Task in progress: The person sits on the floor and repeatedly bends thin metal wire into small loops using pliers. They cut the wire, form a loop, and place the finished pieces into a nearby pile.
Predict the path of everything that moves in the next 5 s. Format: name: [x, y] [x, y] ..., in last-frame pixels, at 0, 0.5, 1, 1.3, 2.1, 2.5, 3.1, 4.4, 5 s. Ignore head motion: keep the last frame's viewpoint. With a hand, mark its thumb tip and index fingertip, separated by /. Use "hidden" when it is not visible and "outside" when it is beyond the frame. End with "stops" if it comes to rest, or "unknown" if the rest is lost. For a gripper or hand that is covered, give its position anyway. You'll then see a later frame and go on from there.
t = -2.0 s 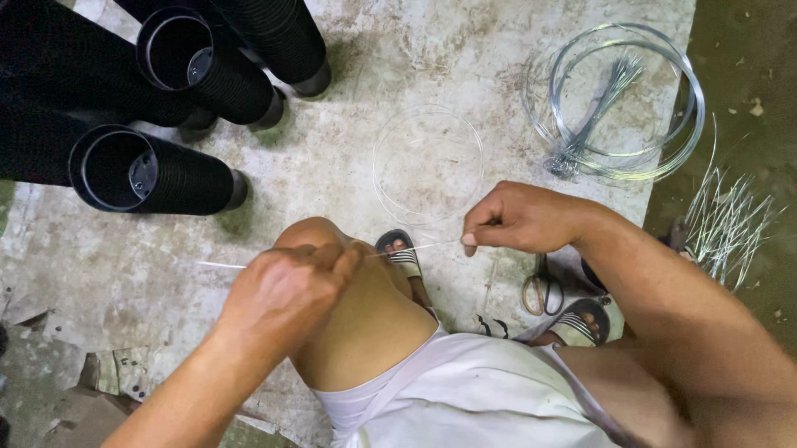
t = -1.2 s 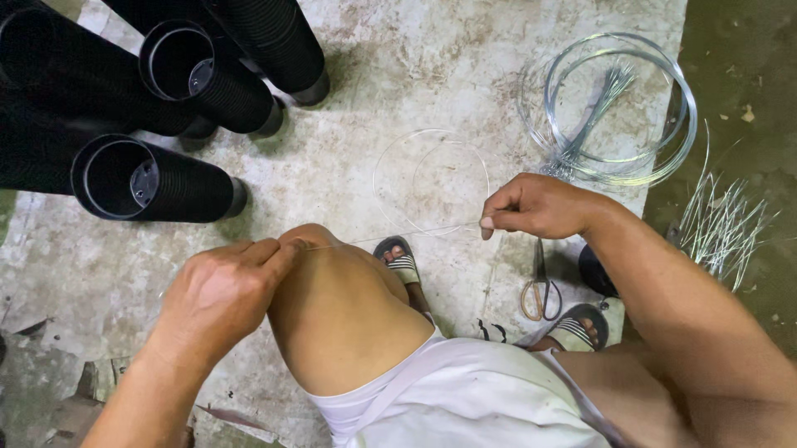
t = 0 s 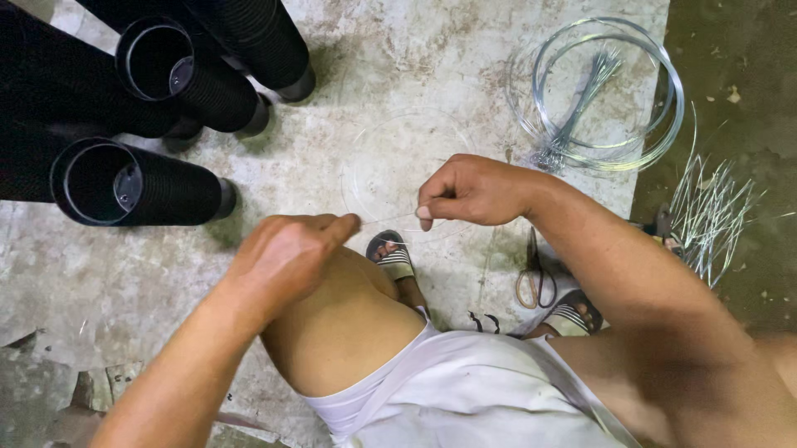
long thin silver wire: [398, 217] [383, 209] [411, 189] [391, 202] [406, 190] [391, 177] [408, 188] [390, 159] [385, 161]
left hand: [322, 246]/[349, 224] [336, 220]/[330, 201] [269, 218]/[286, 201] [372, 219]/[375, 209] [358, 211]/[378, 197] [359, 204]/[358, 163] [383, 198]/[392, 184] [379, 169]/[390, 164] [378, 159]/[394, 154]
right hand: [424, 215]/[426, 227] [409, 209]/[412, 220] [463, 190]/[466, 208] [411, 207]/[416, 218] [428, 193]/[437, 205] [451, 176]/[453, 188] [436, 191]/[440, 199] [489, 98]/[498, 75] [449, 128]/[448, 107]

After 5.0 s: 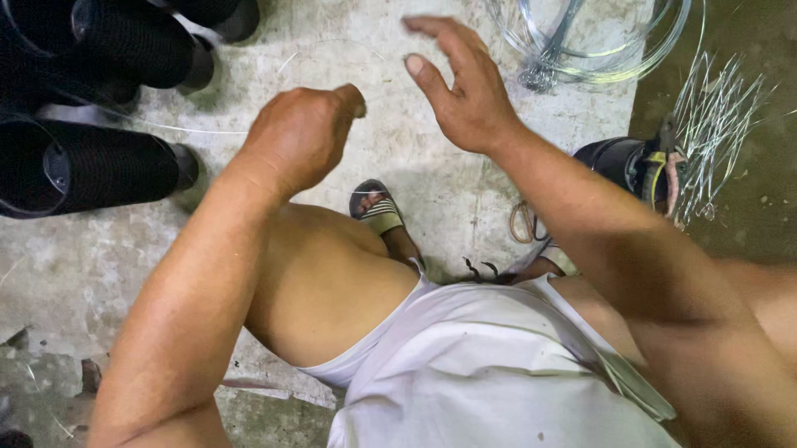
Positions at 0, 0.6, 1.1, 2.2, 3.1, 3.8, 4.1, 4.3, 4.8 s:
long thin silver wire: [342, 115] [338, 138] [382, 124] [379, 144] [369, 125] [384, 134] [389, 132] [372, 122] [379, 131]
left hand: [334, 114]/[352, 105] [311, 149]/[331, 129] [344, 124]/[375, 118] [423, 150]/[452, 146] [434, 124]/[433, 106] [482, 150]/[488, 123] [427, 130]/[455, 131] [411, 129]/[422, 130] [412, 132]/[431, 131]
right hand: [411, 63]/[407, 36] [458, 128]/[469, 138] [492, 128]/[503, 139] [537, 147]/[542, 156] [566, 131]/[564, 147] [532, 146]/[530, 155] [553, 142]/[550, 152] [557, 140]/[553, 152] [545, 145]/[545, 156]

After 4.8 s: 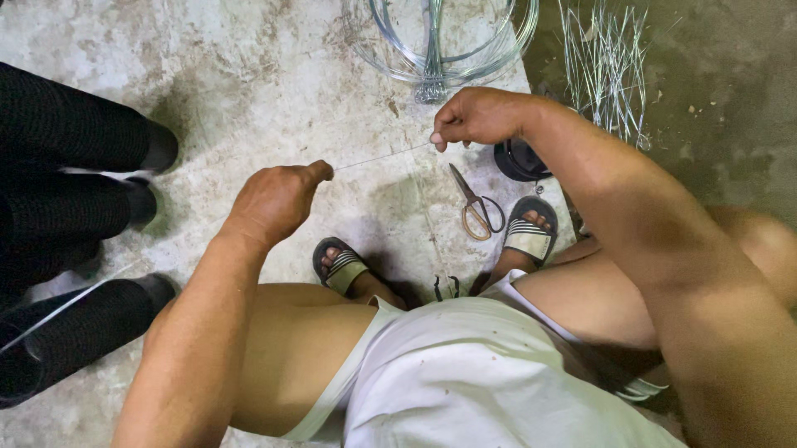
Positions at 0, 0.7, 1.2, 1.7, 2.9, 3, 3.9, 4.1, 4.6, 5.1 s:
long thin silver wire: [230, 209] [245, 224] [227, 225] hidden [158, 267] stops
thin silver wire with looped end: hidden hidden hidden hidden hidden hidden [422, 101] [415, 101] [400, 103] [407, 83]
left hand: [308, 183]/[328, 174] [314, 196]/[335, 185] [288, 195]/[307, 184] [331, 206]/[340, 194] [345, 220]/[344, 164] [344, 213]/[344, 158] [350, 202]/[358, 158] [351, 214]/[359, 161] [362, 196]/[363, 157] [382, 160]/[367, 140]
right hand: [434, 143]/[442, 151] [445, 144]/[452, 147] [486, 121]/[488, 122] [521, 69]/[525, 64] [453, 105]/[454, 103] [459, 128]/[462, 130] [443, 89]/[441, 92] [440, 89]/[440, 91] [437, 65]/[436, 61] [445, 51]/[448, 46]

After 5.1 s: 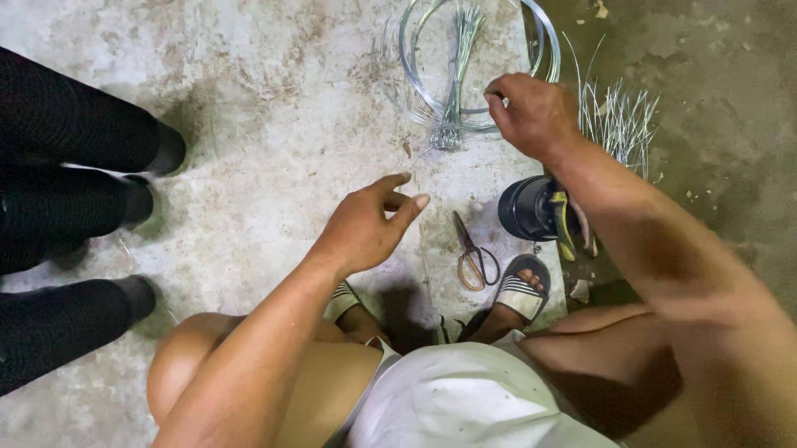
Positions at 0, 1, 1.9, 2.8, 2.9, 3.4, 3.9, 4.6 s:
thin silver wire with looped end: [448, 124] [559, 166] [480, 280] [417, 220] [420, 210] [426, 225] [403, 252] [427, 249]
left hand: [423, 203]/[405, 177] [334, 176]/[348, 159] [333, 173]/[346, 158] [394, 179]/[400, 168] [412, 190]/[417, 179] [417, 196]/[425, 185] [383, 180]/[399, 174] [294, 226]/[312, 232]
right hand: [491, 101]/[495, 97] [559, 163]/[585, 117] [496, 211]/[489, 193] [446, 241]/[439, 223] [457, 216]/[453, 193] [449, 213]/[450, 181] [416, 260]/[415, 254] [511, 251]/[521, 244]

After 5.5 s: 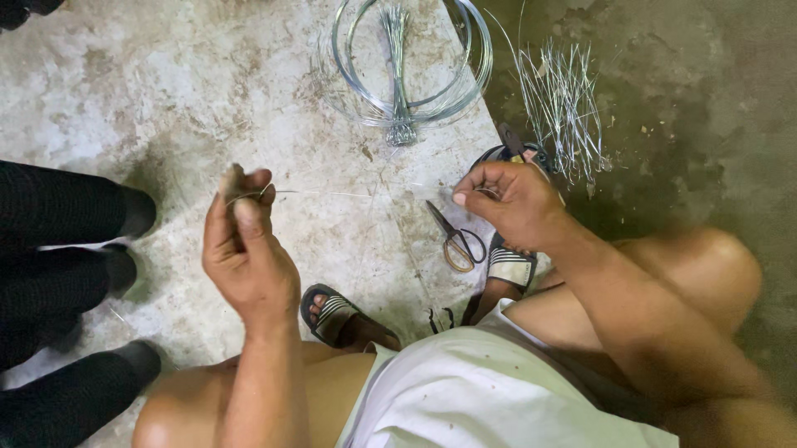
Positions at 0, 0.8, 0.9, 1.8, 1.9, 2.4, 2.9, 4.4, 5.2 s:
thin silver wire with looped end: [361, 194] [392, 204] [392, 203] [342, 193] [342, 192] [379, 187] [382, 202] [289, 190] [404, 230]
left hand: [251, 203]/[247, 186] [413, 219]/[412, 212] [411, 218]/[411, 212] [412, 219]/[409, 214] [412, 219]/[410, 213] [414, 225]/[408, 235] [412, 234]/[409, 247] [416, 245]/[410, 246] [418, 237]/[418, 231]
right hand: [460, 201]/[460, 199] [426, 220]/[422, 219] [427, 220]/[421, 219] [433, 219]/[432, 222] [433, 220]/[431, 222] [432, 232]/[428, 226] [438, 245]/[429, 230] [438, 235]/[432, 240] [433, 239]/[433, 230]

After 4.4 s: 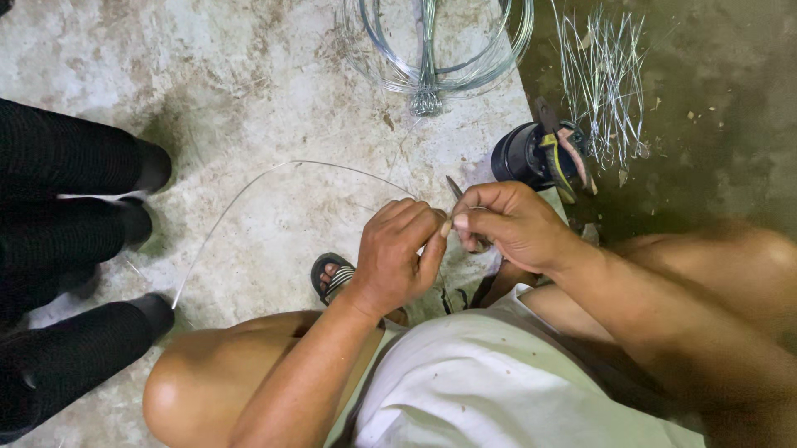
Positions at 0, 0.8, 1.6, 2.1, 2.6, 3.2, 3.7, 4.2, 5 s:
thin silver wire with looped end: [311, 163] [428, 213] [462, 214] [365, 276] [340, 151] [341, 151] [327, 146] [368, 179] [379, 194]
short thin wire piece: hidden hidden hidden hidden [413, 154] [404, 165] [384, 141] [390, 171] [409, 201]
left hand: [441, 230]/[436, 231] [443, 221]/[443, 214] [448, 228]/[457, 218] [369, 165]/[377, 151] [341, 168]/[345, 152] [338, 163]/[342, 149] [327, 160]/[325, 142] [360, 179]/[360, 159] [387, 195]/[383, 172]
right hand: [464, 220]/[456, 225] [459, 225]/[461, 216] [485, 193]/[510, 208] [439, 155]/[440, 160] [409, 148]/[413, 154] [407, 152]/[414, 163] [391, 125]/[386, 120] [401, 175]/[393, 168] [422, 203]/[414, 215]

